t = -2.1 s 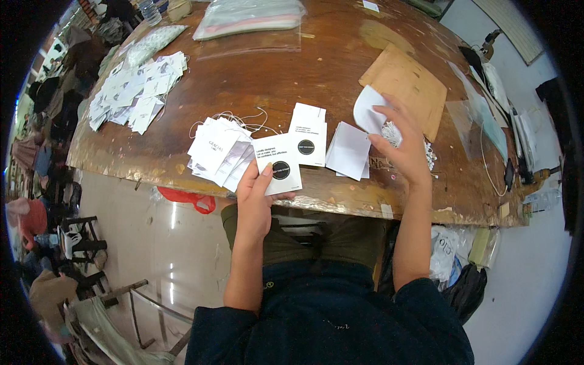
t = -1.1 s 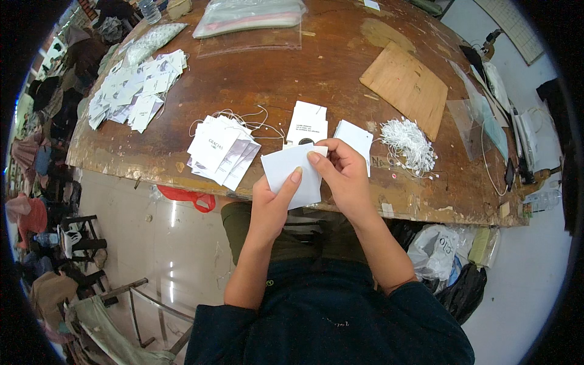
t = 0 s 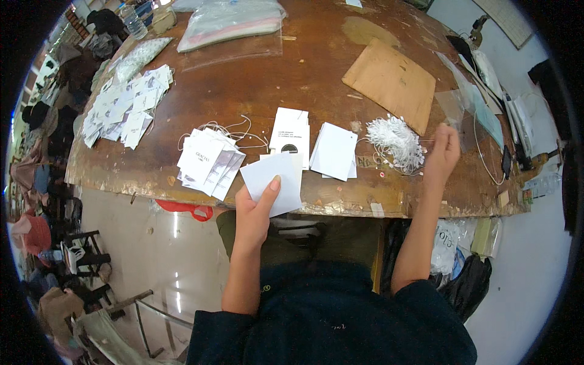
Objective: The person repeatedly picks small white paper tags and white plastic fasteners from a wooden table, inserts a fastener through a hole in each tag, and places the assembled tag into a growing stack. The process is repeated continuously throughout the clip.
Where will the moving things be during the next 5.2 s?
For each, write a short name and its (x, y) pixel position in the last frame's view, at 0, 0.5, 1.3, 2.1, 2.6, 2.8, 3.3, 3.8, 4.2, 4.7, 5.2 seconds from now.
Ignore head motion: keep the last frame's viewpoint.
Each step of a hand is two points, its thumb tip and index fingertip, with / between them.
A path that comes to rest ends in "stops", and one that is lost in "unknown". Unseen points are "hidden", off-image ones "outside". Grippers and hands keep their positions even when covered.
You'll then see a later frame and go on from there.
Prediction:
white printed tag with black circle: hidden (314, 190) hidden (275, 187) (234, 171) (206, 158) (193, 152) stops
blank white tag: (273, 184) (293, 198) (272, 183) (275, 190) (246, 179) hidden hidden hidden hidden hidden hidden
white string fastener: (436, 135) (419, 120) (292, 167) (288, 157) (312, 111) hidden hidden hidden hidden hidden hidden
white printed tag with black circle: (290, 141) (290, 141) (290, 141) (290, 141) (290, 141) (290, 141) (290, 162) (271, 171) stops
left hand: (274, 176)/(276, 168) (295, 196)/(298, 176) (274, 179)/(276, 168) (280, 185)/(273, 171) (242, 182)/(241, 167) (234, 164)/(222, 143) (274, 178)/(277, 161) (266, 171)/(275, 162) (266, 172)/(276, 164) (263, 173)/(273, 160) (262, 171)/(272, 159)
right hand: (439, 127)/(434, 131) (405, 137)/(409, 120) (296, 169)/(297, 164) (287, 163)/(288, 164) (321, 105)/(323, 101) (295, 158)/(299, 115) (301, 188)/(298, 139) (335, 186)/(340, 139) (335, 180)/(341, 141) (340, 175)/(342, 135) (341, 168)/(343, 131)

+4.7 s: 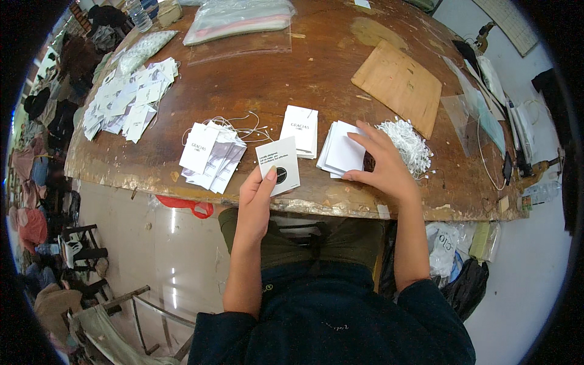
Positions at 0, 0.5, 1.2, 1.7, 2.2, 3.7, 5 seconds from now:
white printed tag with black circle: (278, 166) (277, 166) (296, 174) (300, 177) (329, 192) hidden (340, 207)
blank white tag: (345, 148) (345, 145) (281, 182) (282, 187) (319, 209) (327, 182) (329, 205)
white string fastener: hidden hidden hidden hidden hidden (424, 144) (386, 145)
left hand: (271, 171)/(281, 158) (270, 169)/(280, 158) (286, 177)/(289, 166) (288, 181)/(293, 171) (303, 190)/(312, 179) (312, 174)/(310, 165) (325, 201)/(327, 184)
right hand: (347, 176)/(350, 136) (348, 168)/(351, 132) (299, 190)/(305, 147) (310, 160)/(306, 158) (332, 168)/(330, 168) (427, 146)/(425, 146) (419, 127)/(409, 124)

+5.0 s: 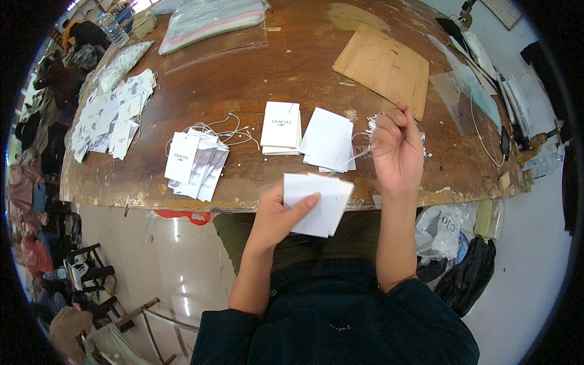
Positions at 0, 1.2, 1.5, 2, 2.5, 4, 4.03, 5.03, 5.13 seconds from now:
white printed tag with black circle: (330, 203) (283, 181) (260, 185) (199, 154) (185, 154) stops
blank white tag: (315, 205) (284, 187) (281, 198) hidden hidden hidden hidden hidden hidden
white string fastener: (374, 132) (296, 156) (282, 172) hidden hidden hidden hidden hidden hidden
white GRACIAS tag: (280, 124) (280, 124) (280, 124) (280, 124) (279, 122) (260, 181) (260, 181) (284, 176) (286, 180)
blank white tag: (328, 139) (328, 139) (328, 139) (328, 139) (328, 139) (326, 139) (327, 139) (274, 187) (277, 187)
left hand: (315, 198)/(317, 179) (284, 185)/(281, 175) (277, 198)/(283, 188) (232, 171)/(219, 156) (246, 166)/(235, 155) (260, 178)/(266, 164) (261, 177)/(267, 163) (271, 177)/(278, 162) (274, 177)/(280, 163)
right hand: (408, 109)/(396, 107) (296, 164)/(296, 166) (284, 162)/(287, 166) (326, 143)/(333, 135) (285, 146)/(291, 109) (321, 168)/(331, 134) (321, 167)/(331, 133) (286, 190)/(288, 151) (298, 164)/(301, 150)

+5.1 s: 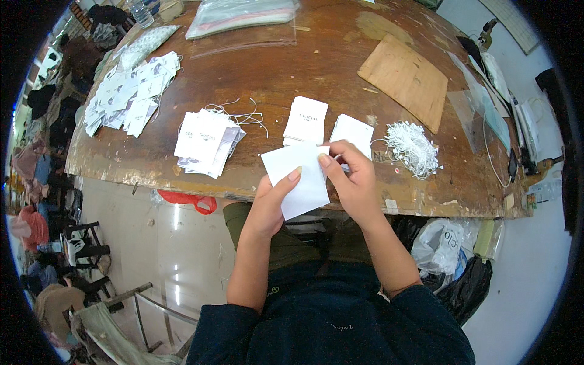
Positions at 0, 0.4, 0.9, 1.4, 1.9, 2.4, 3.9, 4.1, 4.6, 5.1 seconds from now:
white GRACIAS tag: (307, 173) (311, 170) (316, 171) (318, 165) (320, 166) (322, 169) (320, 171) (330, 158) (333, 163) (317, 168)
blank white tag: (296, 180) (301, 177) (306, 179) (305, 176) (305, 176) (308, 176) (307, 178) (302, 176) stops
white string fastener: hidden hidden hidden (417, 143) (414, 128) (413, 131) hidden hidden hidden hidden
left hand: (294, 170)/(299, 157) (303, 171)/(307, 163) (305, 172)/(310, 165) (304, 168)/(308, 162) (303, 170)/(308, 165) (307, 173)/(311, 167) (310, 173)/(313, 164) (303, 169)/(306, 159) stops
right hand: (320, 159)/(324, 146) (324, 152)/(318, 156) (324, 154)/(318, 154) (406, 145)/(412, 138) (411, 126)/(412, 129) (428, 122)/(421, 125) (332, 156)/(328, 165) (347, 144)/(341, 157) (345, 145)/(342, 158) (329, 149)/(329, 159)

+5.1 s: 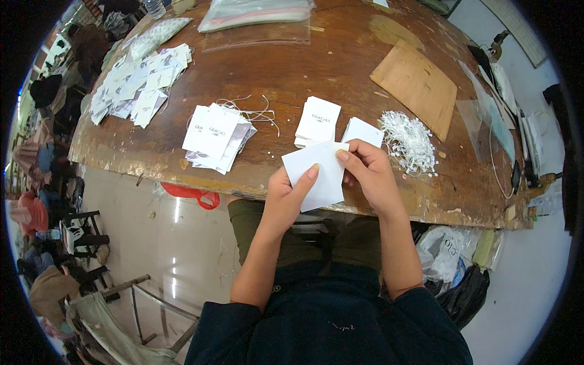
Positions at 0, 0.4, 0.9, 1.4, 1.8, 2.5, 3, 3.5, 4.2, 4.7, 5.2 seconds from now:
white GRACIAS tag: (328, 170) (350, 116) (319, 120) (319, 116) hidden hidden hidden hidden hidden hidden hidden
blank white tag: (314, 176) (299, 174) (296, 167) (309, 163) (307, 163) (299, 160) (291, 155) (296, 162) (278, 155) (274, 155) (265, 148)
stack of white printed tags: (318, 122) (318, 122) (318, 122) (318, 122) (318, 123) (316, 122) (317, 122) (311, 112) (290, 111) (289, 111) (294, 116)
left hand: (314, 170)/(315, 159) (295, 164)/(298, 155) (298, 160)/(300, 153) (315, 151)/(311, 136) (312, 151)/(310, 138) (302, 150)/(298, 140) (294, 147)/(290, 134) (297, 151)/(294, 129) (272, 145)/(272, 125) (264, 143)/(262, 128) (252, 137)/(252, 125)
right hand: (340, 151)/(339, 161) (367, 107)/(364, 106) (336, 109)/(347, 103) (320, 113)/(333, 106) (318, 119)/(333, 115) (313, 116)/(324, 108) (314, 117)/(322, 106) (313, 100)/(310, 100) (291, 126)/(296, 99) (285, 125)/(304, 95) (297, 112)/(306, 98)

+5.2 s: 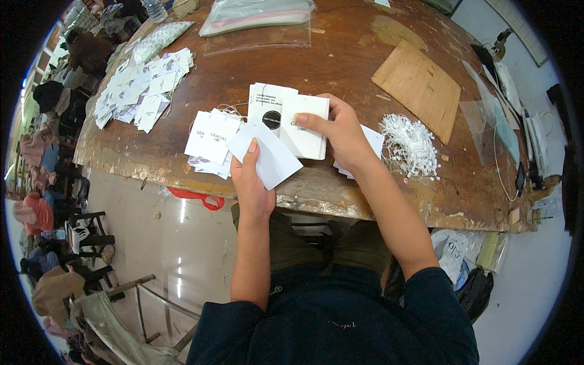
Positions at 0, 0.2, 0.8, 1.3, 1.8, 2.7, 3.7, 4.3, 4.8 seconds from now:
blank white tag: (266, 153) (266, 153) (279, 156) (320, 173) (330, 174) (280, 164) (298, 159) (304, 171) (303, 172)
stack of white printed tags: (292, 122) (305, 118) (313, 117) (323, 126) (332, 126) (307, 123) stops
left hand: (252, 142)/(252, 130) (253, 142)/(254, 131) (279, 148)/(271, 136) (321, 177)/(324, 163) (324, 183)/(331, 166) (283, 149)/(283, 146) (298, 146)/(285, 135) (306, 157)/(289, 130) (306, 159)/(290, 131)
right hand: (296, 117)/(306, 103) (315, 106)/(318, 98) (330, 98)/(329, 85) (335, 83)/(315, 92) (347, 81)/(315, 91) (308, 104)/(309, 94) (305, 111)/(320, 104) (304, 117)/(326, 102) (297, 121)/(323, 94)

